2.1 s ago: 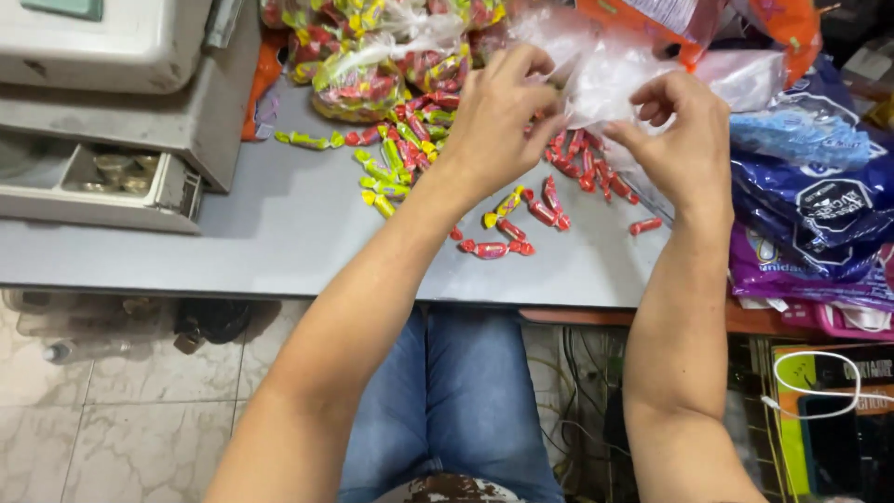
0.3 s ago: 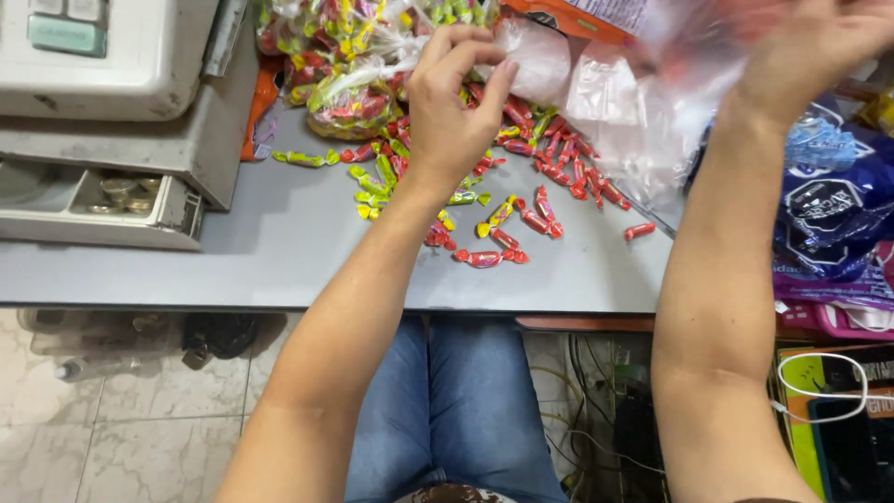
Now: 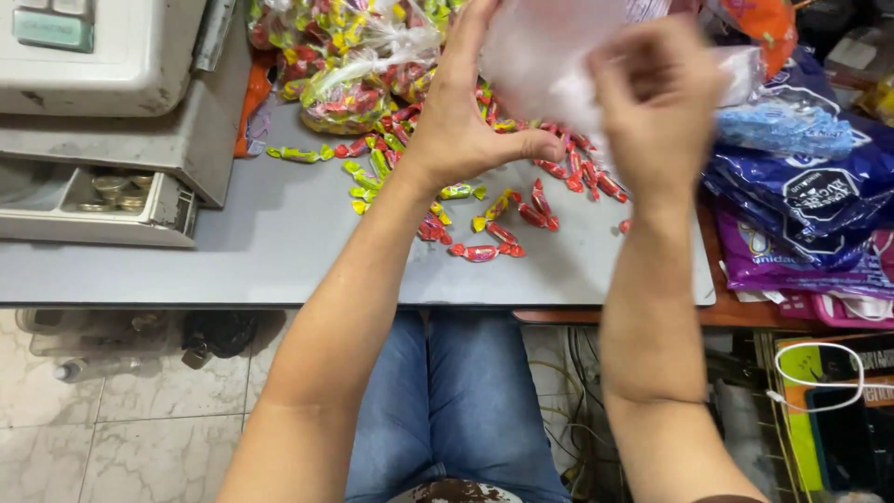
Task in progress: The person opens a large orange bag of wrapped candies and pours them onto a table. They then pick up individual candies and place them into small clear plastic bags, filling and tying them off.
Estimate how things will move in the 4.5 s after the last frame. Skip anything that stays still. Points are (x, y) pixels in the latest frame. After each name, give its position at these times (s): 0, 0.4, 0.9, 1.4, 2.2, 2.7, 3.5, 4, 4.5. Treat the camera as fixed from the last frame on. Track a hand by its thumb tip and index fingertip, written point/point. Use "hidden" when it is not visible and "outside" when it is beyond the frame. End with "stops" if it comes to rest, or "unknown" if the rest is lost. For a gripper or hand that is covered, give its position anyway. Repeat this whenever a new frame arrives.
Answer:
small clear plastic bag: (552, 63) (527, 121) (504, 71) (519, 84) (532, 87) (524, 85) (523, 86) (548, 83) (557, 75)
left hand: (568, 156)/outside (498, 59)/(492, 16) (420, 5)/outside (456, 24)/(442, 25) (491, 54)/(461, 26) (475, 51)/(464, 15) (471, 56)/(466, 11) (460, 50)/outside (462, 41)/(439, 18)
right hand: (594, 51)/(609, 58) (538, 149)/(537, 128) (597, 80)/(603, 61) (584, 87)/(613, 48) (588, 78)/(616, 65) (572, 83)/(608, 58) (566, 89)/(599, 60) (631, 56)/(672, 53) (647, 54)/(692, 58)

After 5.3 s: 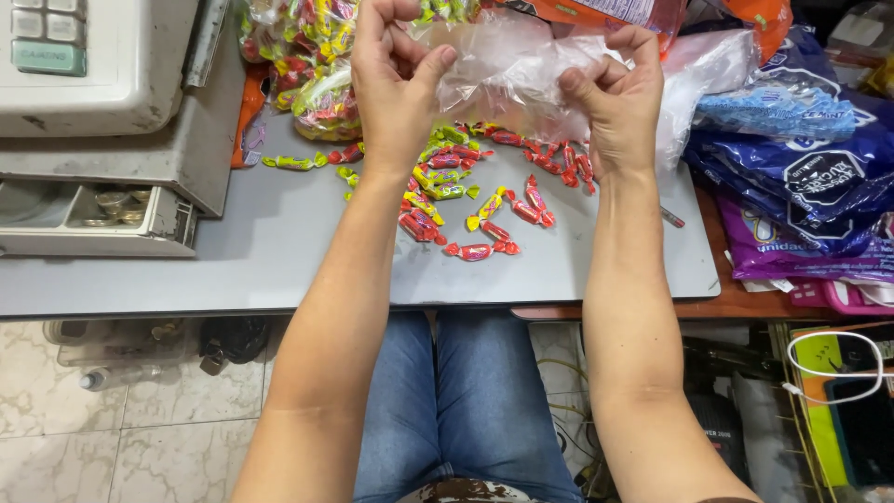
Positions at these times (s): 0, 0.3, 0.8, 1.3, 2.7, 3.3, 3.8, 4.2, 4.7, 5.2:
small clear plastic bag: (510, 73) (507, 77) (512, 87) (512, 77) (550, 147) (538, 144) (536, 129) (536, 124) (531, 128) (531, 135)
short red wrapped candy: hidden hidden (643, 212) (643, 212) (618, 216) hidden hidden hidden hidden hidden
red wrapped candy: hidden hidden hidden hidden (602, 180) (602, 180) (603, 184) (585, 226) (600, 192) hidden
left hand: (450, 48)/(417, 14) (465, 35)/(427, 11) (505, 74)/(486, 86) (491, 104)/(466, 75) (501, 125)/(540, 118) (525, 136)/(542, 85) (513, 128)/(534, 77) (514, 126)/(529, 79) (524, 135)/(536, 83) (533, 146)/(541, 79)
right hand: (561, 71)/(612, 49) (543, 79)/(595, 44) (514, 102)/(563, 78) (540, 101)/(572, 82) (629, 226)/(612, 211) (616, 143)/(611, 132) (590, 198)/(601, 180) (589, 220)/(618, 191) (606, 209)/(611, 197) (586, 148)/(579, 132)

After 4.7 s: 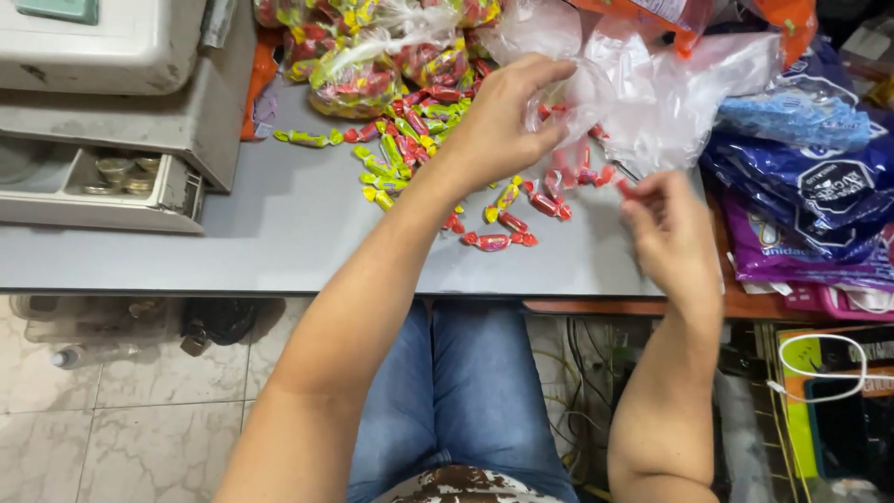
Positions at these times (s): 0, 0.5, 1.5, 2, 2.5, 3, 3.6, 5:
small clear plastic bag: (567, 119) (565, 126) (562, 103) (541, 92) (548, 80) (548, 78) (522, 67) (487, 56)
red wrapped candy: (592, 176) (592, 176) (558, 90) hidden hidden hidden hidden hidden
small bunch of red wrapped candies: hidden hidden (572, 172) (568, 167) (640, 78) (562, 127) hidden hidden
red wrapped candy: hidden hidden (596, 127) (596, 127) (596, 127) (596, 127) (578, 120) hidden
left hand: (560, 125)/(577, 72) (566, 137)/(583, 68) (531, 98)/(562, 41) (512, 71)/(540, 39) (526, 84)/(547, 30) (523, 85)/(546, 23) (508, 64)/(522, 10) (469, 45)/outside
right hand: (630, 205)/(636, 194) (620, 143)/(616, 126) (609, 122)/(615, 100) (594, 183)/(596, 174) (665, 92)/(683, 97) (610, 76)/(616, 57) (588, 139)/(567, 116) (548, 118)/(520, 110)

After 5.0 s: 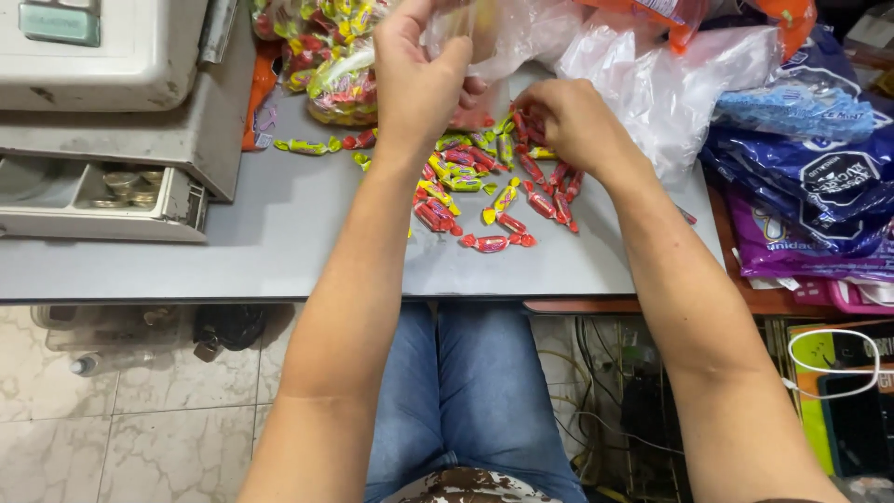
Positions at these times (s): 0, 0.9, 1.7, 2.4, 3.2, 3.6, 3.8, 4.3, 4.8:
small clear plastic bag: (478, 59) (495, 60) (492, 74) (481, 68) (504, 85) (495, 72) (486, 73) (469, 81) (479, 73)
red wrapped candy: (521, 123) (495, 33) hidden hidden hidden hidden hidden hidden hidden
pair of green-yellow wrapped candies: hidden (548, 138) (548, 138) (539, 99) (526, 40) (504, 37) (491, 40) (480, 69) (483, 59)
left hand: (459, 49)/(471, 1) (487, 64)/(502, 1) (490, 48)/(486, 10) (490, 31)/(474, 10) (518, 88)/(531, 19) (497, 53)/(489, 26) (474, 54)/(492, 19) (449, 48)/(483, 17) (447, 44)/(476, 7)

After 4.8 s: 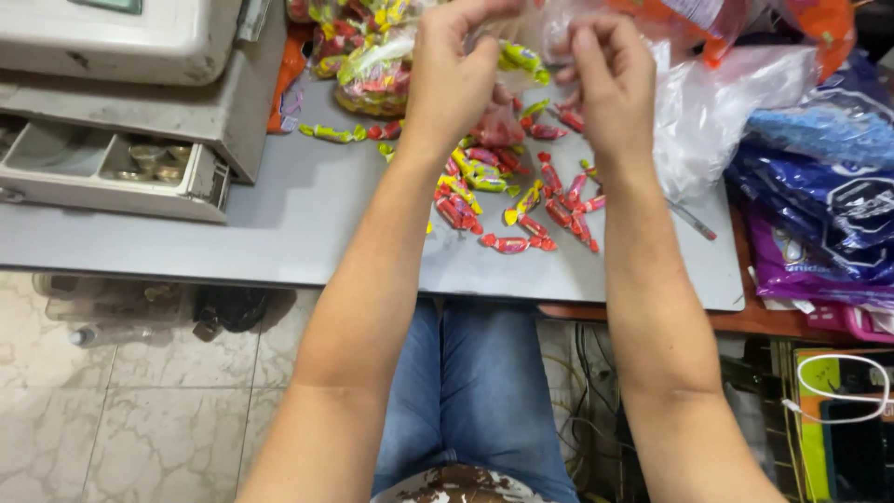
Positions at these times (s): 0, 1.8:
left hand: (485, 41)/(518, 4) (514, 64)/(549, 10)
right hand: (573, 40)/(562, 40) (568, 112)/(550, 112)

